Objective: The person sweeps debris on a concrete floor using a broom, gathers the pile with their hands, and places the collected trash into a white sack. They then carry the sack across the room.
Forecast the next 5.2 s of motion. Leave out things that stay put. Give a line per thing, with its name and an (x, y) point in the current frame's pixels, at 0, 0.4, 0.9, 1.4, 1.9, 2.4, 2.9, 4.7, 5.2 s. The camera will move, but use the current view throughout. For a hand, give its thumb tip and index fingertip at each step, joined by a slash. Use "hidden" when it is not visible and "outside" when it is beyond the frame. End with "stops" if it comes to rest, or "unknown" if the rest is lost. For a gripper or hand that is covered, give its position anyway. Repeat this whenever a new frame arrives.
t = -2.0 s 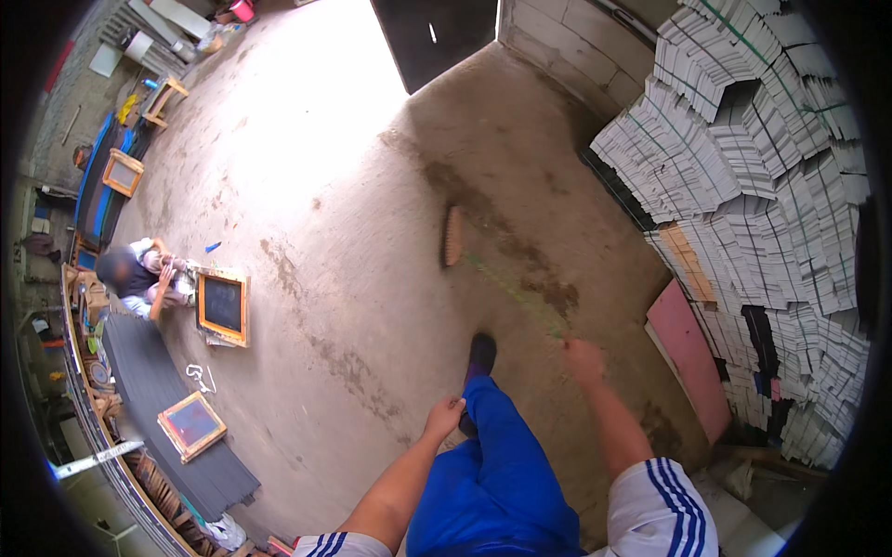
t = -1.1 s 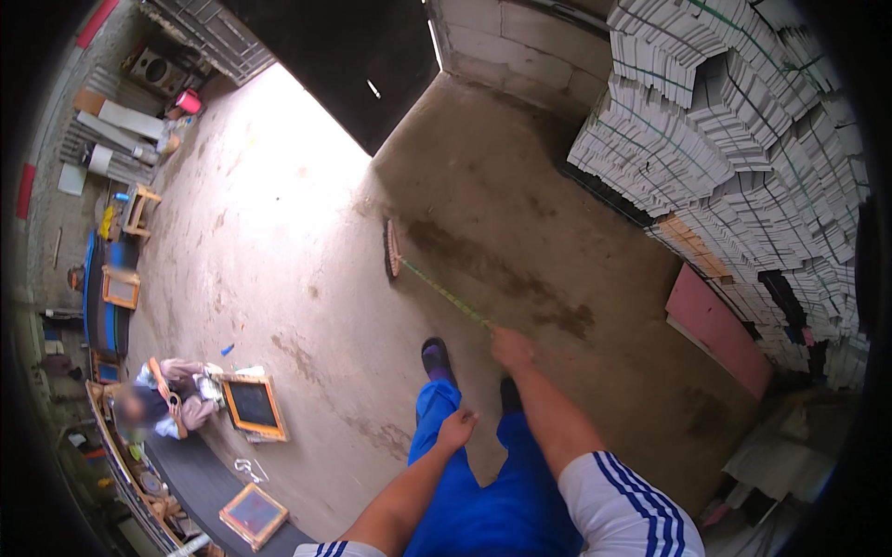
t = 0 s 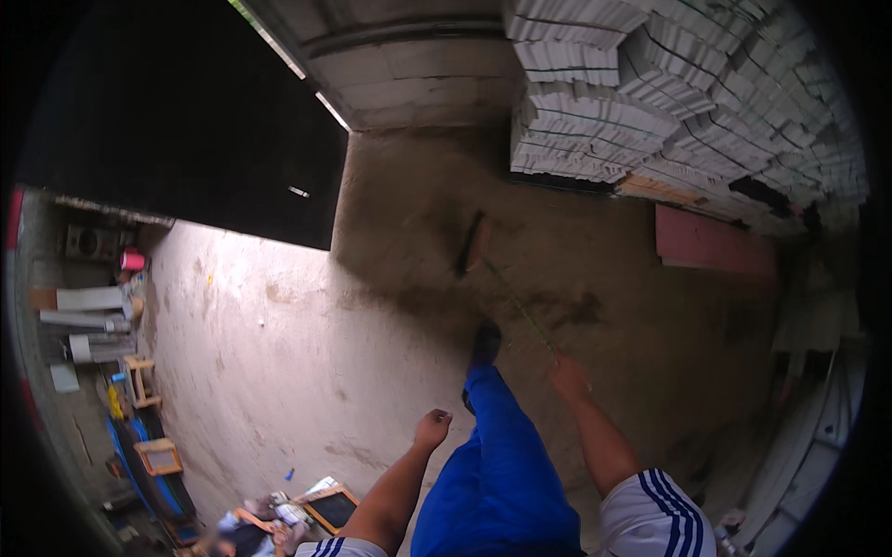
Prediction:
broom with green handle: (513, 298) (509, 278) (514, 247) (548, 268) (574, 271) (594, 277) (634, 259) (494, 317) (557, 381)
left hand: (449, 416)/(445, 416) (465, 376)/(460, 376) (447, 364)/(441, 368) (434, 349)/(427, 347) (443, 355)/(435, 352) (467, 350)/(459, 347) (482, 348)/(474, 345) (426, 354)/(422, 350) (443, 362)/(437, 356)
right hand: (551, 365)/(552, 352) (542, 347)/(545, 341) (535, 312)/(539, 305) (562, 339)/(564, 327) (572, 337)/(575, 325) (577, 340)/(583, 329) (616, 310)/(621, 302) (478, 396)/(482, 389) (521, 454)/(531, 442)

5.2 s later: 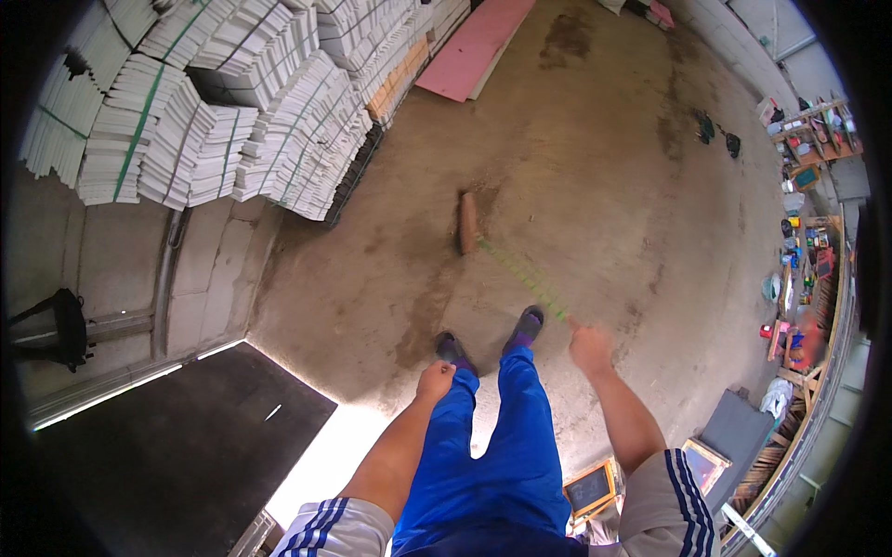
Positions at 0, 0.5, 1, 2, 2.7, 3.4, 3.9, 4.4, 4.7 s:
broom with green handle: (516, 270) (554, 289) (565, 283) (572, 214) (569, 186) (572, 149) (622, 148) (599, 197) (623, 195)
left hand: (452, 367)/(447, 368) (517, 357)/(514, 360) (503, 354)/(498, 359) (518, 320)/(511, 324) (501, 300)/(493, 306) (548, 289)/(542, 295) (568, 296)/(557, 301) (574, 302)/(564, 306) (561, 320)/(554, 325)
right hand: (572, 335)/(566, 319) (601, 332)/(601, 331) (619, 313)/(615, 305) (616, 271)/(613, 269) (620, 243)/(616, 244) (617, 195)/(608, 187) (654, 199)/(648, 189) (641, 236)/(634, 229) (660, 252)/(653, 239)

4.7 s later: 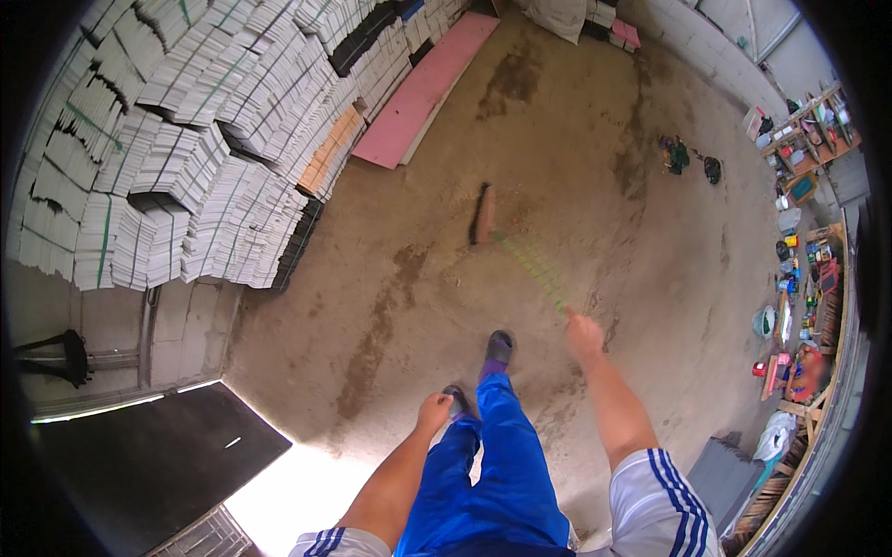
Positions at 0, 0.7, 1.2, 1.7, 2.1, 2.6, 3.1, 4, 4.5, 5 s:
broom with green handle: (527, 266) (542, 296) (491, 274) (486, 257) (560, 211) (477, 244) (415, 275) (503, 192) (489, 161) (538, 120)
left hand: (453, 396)/(449, 399) (447, 416)/(444, 417) (441, 418)/(439, 419) (462, 394)/(458, 396) (474, 362)/(468, 366) (472, 333)/(466, 338) (413, 338)/(409, 342) (407, 276)/(404, 283) (441, 205)/(437, 212) (447, 193)/(440, 199)
right hand: (569, 328)/(565, 312) (580, 348)/(575, 332) (538, 314)/(535, 304) (542, 300)/(535, 287) (595, 259)/(594, 249) (530, 286)/(524, 273) (466, 315)/(468, 314) (545, 233)/(539, 225) (531, 196)/(526, 194) (564, 161)/(560, 155)

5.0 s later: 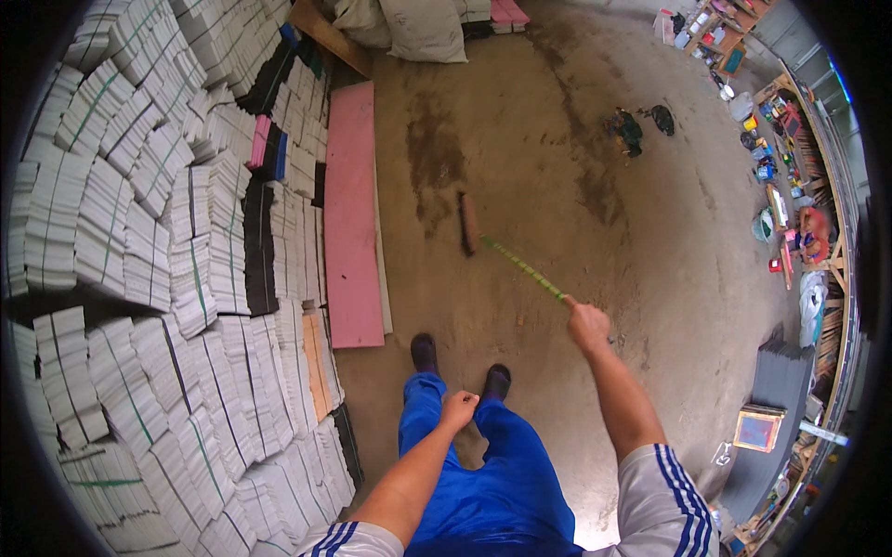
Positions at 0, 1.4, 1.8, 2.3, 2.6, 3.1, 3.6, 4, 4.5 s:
broom with green handle: (523, 266) (514, 443) (505, 416) (494, 417) (528, 333) (546, 318) (501, 359) (522, 271) (489, 393)
left hand: (477, 396)/(472, 397) (445, 380)/(439, 370) (439, 367)/(434, 358) (431, 308)/(427, 300) (429, 308)/(424, 300) (418, 264)/(413, 260) (435, 213)/(431, 210) (434, 219)/(431, 216) (435, 223)/(431, 219)
right hand: (575, 313)/(565, 300) (432, 473)/(444, 477) (452, 410)/(456, 414) (443, 398)/(448, 408) (451, 341)/(460, 347) (494, 307)/(498, 317) (443, 337)/(451, 352) (455, 257)/(466, 272) (436, 366)/(441, 378)

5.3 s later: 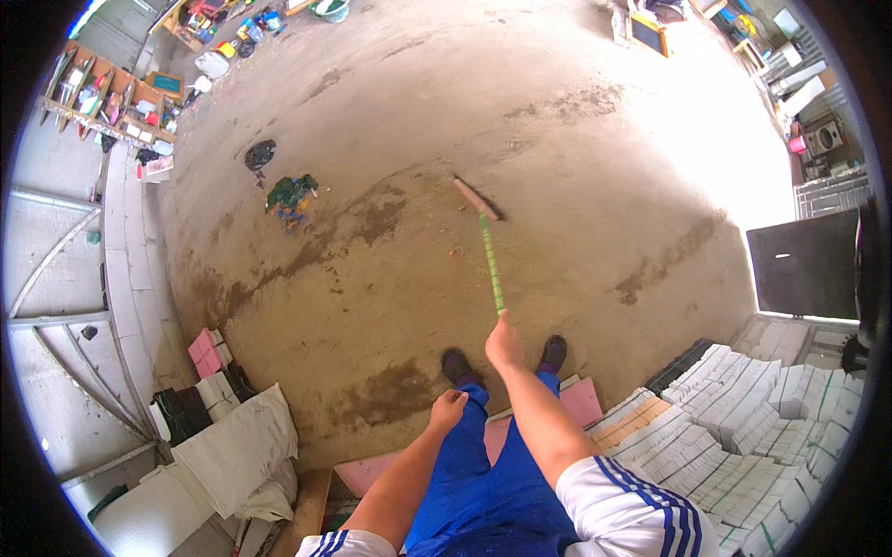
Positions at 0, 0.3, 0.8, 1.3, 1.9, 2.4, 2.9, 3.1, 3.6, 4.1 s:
broom with green handle: (491, 256) (449, 258) (540, 302) (443, 292) (424, 288) (467, 289) (388, 249) (411, 240) (492, 279) (420, 189)
left hand: (464, 394)/(461, 397) (451, 395)/(448, 397) (459, 385)/(458, 387) (447, 391)/(445, 392) (432, 393)/(432, 395) (438, 387)/(438, 389) (440, 377)/(444, 381) (448, 356)/(448, 361) (523, 276)/(530, 280) (515, 244)/(522, 245)
right hand: (495, 328)/(502, 313) (459, 313)/(464, 305) (537, 370)/(547, 358) (445, 356)/(450, 349) (417, 337)/(422, 334) (463, 339)/(467, 334) (413, 299)/(420, 291) (480, 286)/(484, 276) (531, 234)/(525, 237) (455, 125)/(445, 137)

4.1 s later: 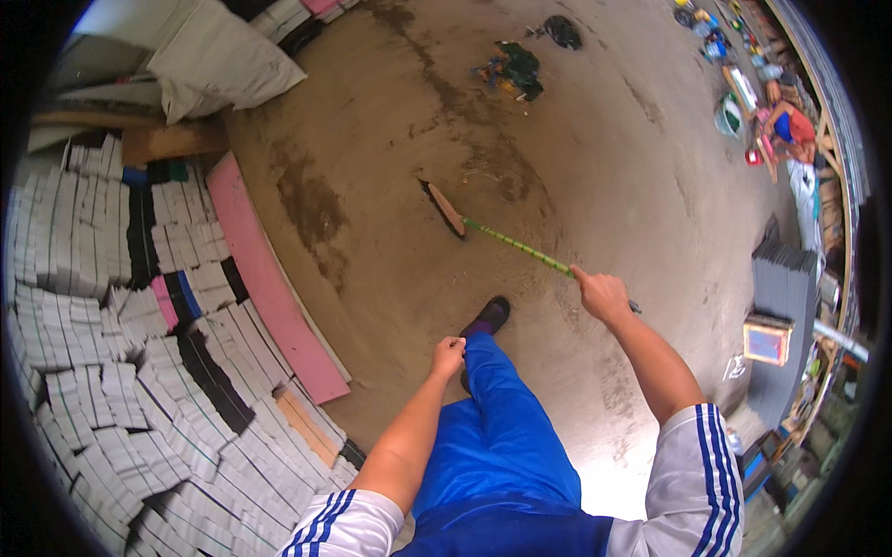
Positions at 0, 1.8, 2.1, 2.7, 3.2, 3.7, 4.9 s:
broom with green handle: (519, 245) (446, 182) (481, 130) (369, 164) (423, 106) (506, 59) (460, 106)
left hand: (464, 338)/(464, 343) (512, 286)/(509, 292) (482, 277)/(481, 284) (405, 277)/(405, 284) (409, 231)/(410, 239) (375, 165)/(372, 177) (351, 71)/(348, 77)
right hand: (587, 289)/(575, 273) (514, 189)/(505, 186) (542, 151)/(544, 151) (420, 168)/(427, 167) (482, 128)/(483, 126) (553, 75)/(553, 77) (416, 181)/(428, 191)

